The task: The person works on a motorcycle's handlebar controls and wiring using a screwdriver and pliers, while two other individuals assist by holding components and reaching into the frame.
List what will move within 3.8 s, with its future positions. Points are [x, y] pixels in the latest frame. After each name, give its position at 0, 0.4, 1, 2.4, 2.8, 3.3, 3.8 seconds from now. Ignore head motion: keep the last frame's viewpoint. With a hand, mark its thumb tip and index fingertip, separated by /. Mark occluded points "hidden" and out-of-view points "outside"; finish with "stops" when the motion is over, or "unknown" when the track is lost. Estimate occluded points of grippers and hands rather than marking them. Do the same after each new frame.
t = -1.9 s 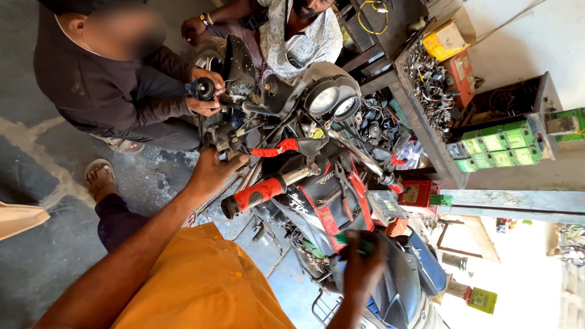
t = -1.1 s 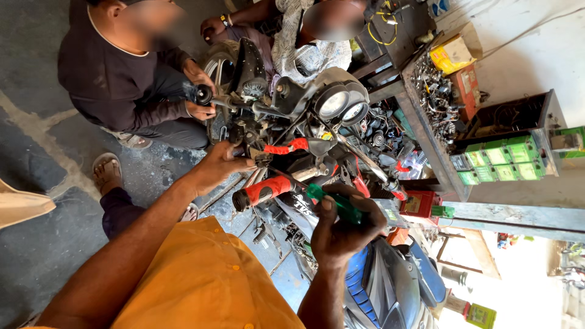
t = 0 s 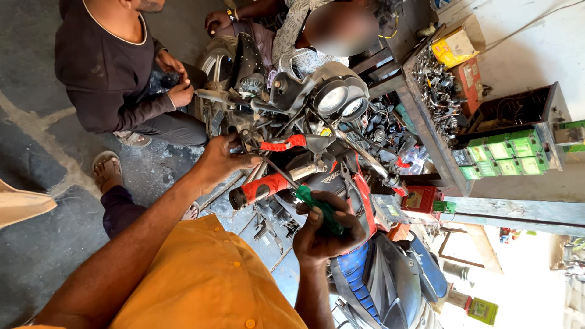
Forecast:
green-handled screwdriver: [302, 192] [306, 183] [320, 195] [278, 174] [277, 167] [274, 162] [255, 175]
left hand: [257, 162]/[255, 140] [260, 172]/[261, 148] [257, 155]/[262, 152] [258, 159]/[262, 159] [258, 159]/[261, 161] [252, 157]/[257, 155] [253, 162]/[258, 164]
right hand: [315, 208]/[339, 212] [340, 200]/[344, 198] [342, 206]/[366, 208] [277, 180]/[299, 154] [277, 181]/[293, 153] [262, 180]/[286, 151] [255, 192]/[256, 167]

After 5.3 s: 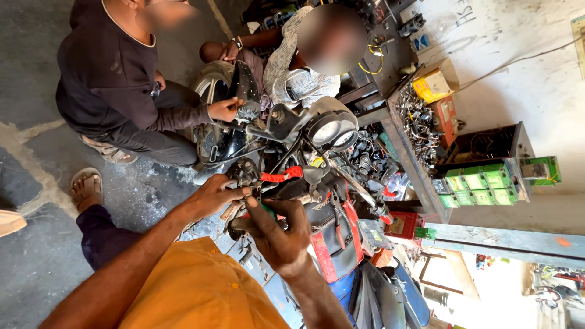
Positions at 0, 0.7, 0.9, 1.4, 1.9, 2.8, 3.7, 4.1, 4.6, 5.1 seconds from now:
green-handled screwdriver: [263, 207] [260, 203] [263, 198] [263, 210] [270, 199] [271, 197] [280, 200] [273, 209] [271, 215] hidden
black handlebar switch housing: [243, 174] [244, 172] [244, 170] [243, 174] [243, 174] [244, 168] [246, 168] [235, 170] [224, 174] [241, 168]
left hand: [249, 192]/[247, 199] [251, 190]/[250, 194] [249, 188]/[250, 191] [249, 192]/[249, 194] [251, 189]/[253, 188] [253, 185]/[250, 190] [253, 187]/[252, 186] [242, 185]/[246, 181] [243, 187]/[246, 186] [245, 183]/[247, 186]
right hand: [241, 222]/[250, 196] [249, 214]/[261, 190] [257, 216]/[273, 187] [261, 214]/[270, 196] [255, 203]/[274, 180] [257, 196]/[279, 179] [276, 201]/[299, 184] [268, 228]/[264, 206] [268, 242]/[266, 224] [278, 234]/[279, 212]

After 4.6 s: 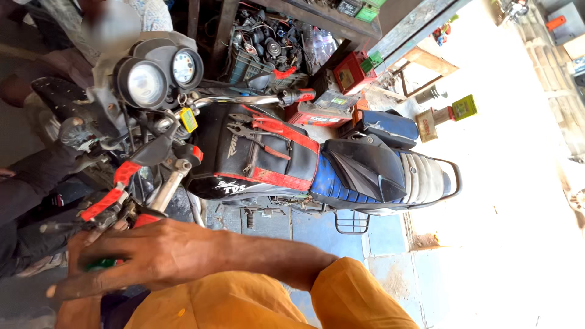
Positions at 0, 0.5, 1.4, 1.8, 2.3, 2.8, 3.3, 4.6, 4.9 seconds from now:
green-handled screwdriver: [99, 264] hidden hidden [173, 300] [183, 207] [180, 229] [300, 157] [151, 211] [148, 210]
black handlebar switch housing: [102, 222] [97, 210] [92, 204] [85, 204] [90, 205] [116, 209] [103, 216] [104, 218] [114, 211]
left hand: [136, 213]/[143, 207] [116, 218]/[126, 215] [116, 217]/[124, 209] [105, 215]/[101, 200] [115, 211]/[115, 199] [141, 212]/[131, 202] [120, 205]/[112, 200] [122, 222]/[123, 216] [126, 223]/[125, 216]
right hand: [140, 276]/[81, 290] [129, 269]/[66, 276] [85, 274]/[47, 265] [220, 325]/[195, 305] [166, 216]/[171, 201] [148, 213]/[142, 192] [293, 151]/[296, 148] [129, 214]/[134, 206] [118, 210]/[126, 202]

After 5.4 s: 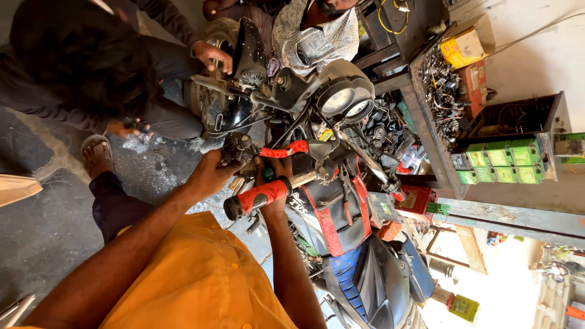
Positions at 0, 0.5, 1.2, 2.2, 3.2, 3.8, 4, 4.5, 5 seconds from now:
green-handled screwdriver: [268, 175] [266, 176] [268, 176] [267, 174] [268, 169] [269, 165] [268, 165] [269, 166] [292, 178]
left hand: [240, 164]/[242, 160] [242, 163]/[244, 160] [242, 167]/[245, 161] [243, 167]/[242, 170] [242, 160]/[243, 165] [238, 161]/[241, 160] [237, 160]/[241, 160] [238, 160]/[242, 160] [234, 150]/[238, 143]
right hand: [256, 157]/[262, 155] [255, 163]/[259, 159] [257, 163]/[261, 159] [254, 166]/[257, 157] [253, 161]/[257, 151] [255, 161]/[261, 150] [254, 161]/[259, 151] [255, 161]/[258, 150] [256, 170]/[272, 153]

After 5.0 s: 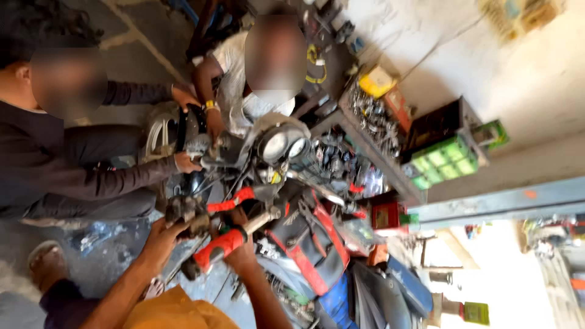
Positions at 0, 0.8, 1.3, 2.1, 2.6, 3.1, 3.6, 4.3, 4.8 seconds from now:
green-handled screwdriver: [242, 224] [295, 239] [205, 196] [212, 200] [219, 183] [216, 182] [219, 182] [233, 178] [263, 183]
black handlebar switch housing: [186, 214] [189, 210] [183, 189] [182, 182] [181, 180] [183, 180] [184, 180] [192, 174] [203, 156]
left hand: [189, 214]/[193, 205] [201, 211]/[206, 211] [207, 195]/[197, 188] [205, 191]/[193, 178] [206, 190]/[195, 178] [204, 191]/[193, 180] [209, 194]/[190, 177] [213, 192]/[199, 176] [215, 181]/[209, 159]
right hand: [213, 227]/[225, 206] [304, 242]/[344, 240] [221, 190]/[242, 180] [226, 198]/[245, 193] [236, 179]/[255, 151] [247, 192]/[271, 155] [243, 181]/[270, 149] [267, 178]/[280, 147] [284, 202]/[289, 182]

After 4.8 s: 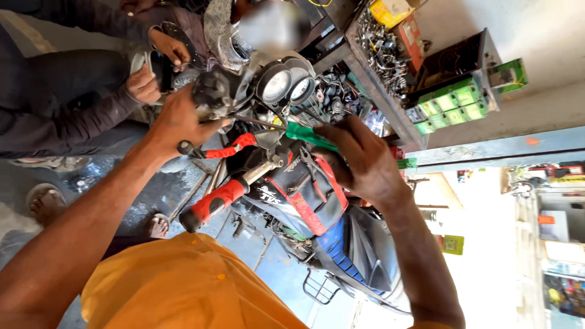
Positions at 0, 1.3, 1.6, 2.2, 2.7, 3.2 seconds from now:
green-handled screwdriver: [291, 130] [310, 157] [309, 164] [303, 162] [303, 165] [347, 199]
black handlebar switch housing: [213, 94] [245, 99] [243, 104] [238, 104] [237, 100] [188, 112]
left hand: [228, 124]/[221, 98] [232, 124]/[233, 100] [230, 129]/[231, 101] [230, 128]/[231, 94] [235, 125]/[241, 104] [197, 108]/[188, 97]
right hand: [314, 152]/[321, 129] [306, 167]/[318, 150] [300, 168]/[311, 163] [298, 180]/[304, 157] [302, 159]/[294, 165] [341, 197]/[348, 196]

